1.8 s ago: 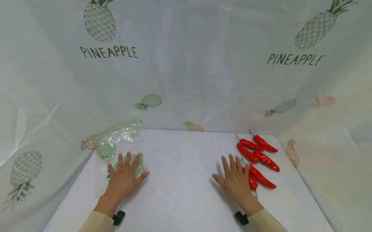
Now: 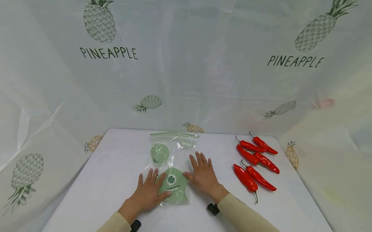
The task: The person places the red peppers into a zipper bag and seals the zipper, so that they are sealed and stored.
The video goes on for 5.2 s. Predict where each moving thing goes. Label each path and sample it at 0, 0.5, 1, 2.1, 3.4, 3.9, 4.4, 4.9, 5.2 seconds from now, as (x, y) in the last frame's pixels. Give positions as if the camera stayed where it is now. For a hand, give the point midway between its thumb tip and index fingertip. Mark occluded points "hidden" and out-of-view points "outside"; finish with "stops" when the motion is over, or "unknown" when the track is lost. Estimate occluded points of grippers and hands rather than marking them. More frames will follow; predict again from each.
clear zipper bag with green dinosaur print: (171, 167) (179, 171) (180, 168) (170, 170) (161, 171) stops
left hand: (167, 185) (170, 191) (151, 174) (167, 183) (154, 183) (171, 177) (197, 172) (194, 173) (193, 172)
right hand: (188, 167) (196, 173) (196, 191) (191, 189) (197, 183) (221, 173) (237, 175) (240, 175) (242, 176)

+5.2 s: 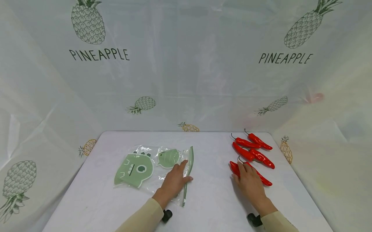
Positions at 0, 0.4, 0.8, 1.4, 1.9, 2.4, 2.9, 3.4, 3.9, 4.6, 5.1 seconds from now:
red pepper: (235, 170) (235, 170) (236, 170) (237, 173) (237, 177) (238, 174) (237, 172) (237, 171) (235, 171) (226, 167) (208, 160)
left hand: (190, 172) (188, 171) (186, 171) (185, 166) (186, 165) (186, 164) (185, 163) (184, 163) (184, 164) (184, 165) (190, 169)
right hand: (238, 173) (239, 173) (241, 174) (241, 175) (241, 178) (238, 173) (237, 171) (237, 169) (236, 168) (227, 162) (210, 153)

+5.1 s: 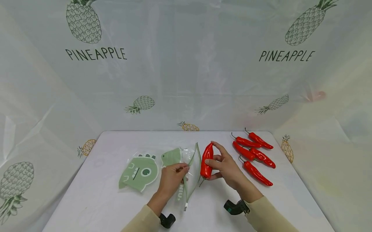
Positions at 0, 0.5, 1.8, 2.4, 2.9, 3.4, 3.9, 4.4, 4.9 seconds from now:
clear zipper bag with green dinosaur print: (161, 172) (162, 172) (165, 178) (160, 176) (160, 175) (158, 173) stops
red pepper: (207, 162) (197, 170) (192, 167) (188, 168) (187, 167) (172, 177) stops
left hand: (190, 169) (190, 165) (192, 170) (182, 162) (182, 161) (178, 157) (178, 159) stops
right hand: (210, 153) (198, 162) (190, 161) (187, 162) (186, 161) (189, 158) (214, 156) (242, 157) (257, 163)

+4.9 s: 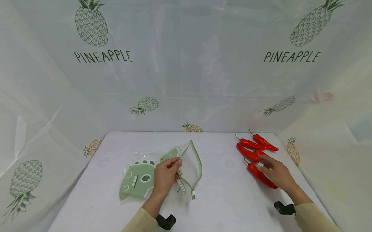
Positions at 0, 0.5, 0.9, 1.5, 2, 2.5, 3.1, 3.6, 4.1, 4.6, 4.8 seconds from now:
red pepper: (261, 176) (260, 176) (252, 177) (238, 171) (229, 169) (222, 167) (212, 168) (202, 176) (199, 177) (194, 174) (193, 172)
left hand: (182, 162) (182, 162) (183, 163) (182, 163) (184, 163) (184, 163) (185, 164) (186, 165) (191, 169) (189, 165) (185, 162)
right hand: (261, 165) (261, 170) (252, 169) (240, 164) (232, 161) (224, 159) (213, 160) (201, 167) (196, 169) (193, 166) (193, 166)

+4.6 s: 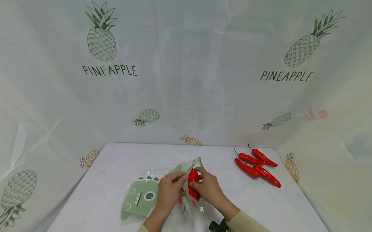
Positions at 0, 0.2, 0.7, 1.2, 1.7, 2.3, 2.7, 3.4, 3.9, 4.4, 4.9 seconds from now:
red pepper: (194, 186) (193, 184) (184, 192) stops
red pepper: (247, 168) (247, 168) (247, 168) (247, 168) (247, 168) (247, 168) (247, 168) (243, 167) (243, 169) (238, 167) (235, 168)
right hand: (192, 179) (192, 179) (192, 179) (200, 175) (218, 165) (239, 162) (251, 163) (250, 166) (246, 169) (240, 166) (237, 166)

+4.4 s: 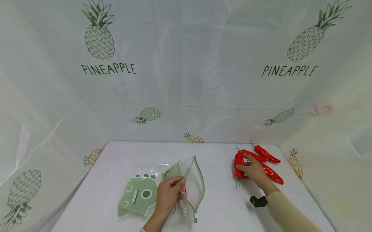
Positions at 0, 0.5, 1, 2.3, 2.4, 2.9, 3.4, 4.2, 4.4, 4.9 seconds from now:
clear zipper bag with green dinosaur print: (161, 191) (161, 191) (161, 191) (162, 189) (162, 189) (162, 189) (163, 190) (168, 192) stops
red pepper: (239, 166) (236, 167) (232, 168) (224, 169) (223, 169) (217, 172) (208, 176) (196, 178) (196, 180) (192, 182)
left hand: (186, 181) (186, 181) (186, 180) (186, 177) (186, 177) (186, 177) (187, 177) (194, 178) (193, 177) (192, 175)
right hand: (242, 164) (239, 163) (236, 162) (227, 164) (226, 165) (220, 166) (208, 171) (195, 173) (194, 174) (187, 177)

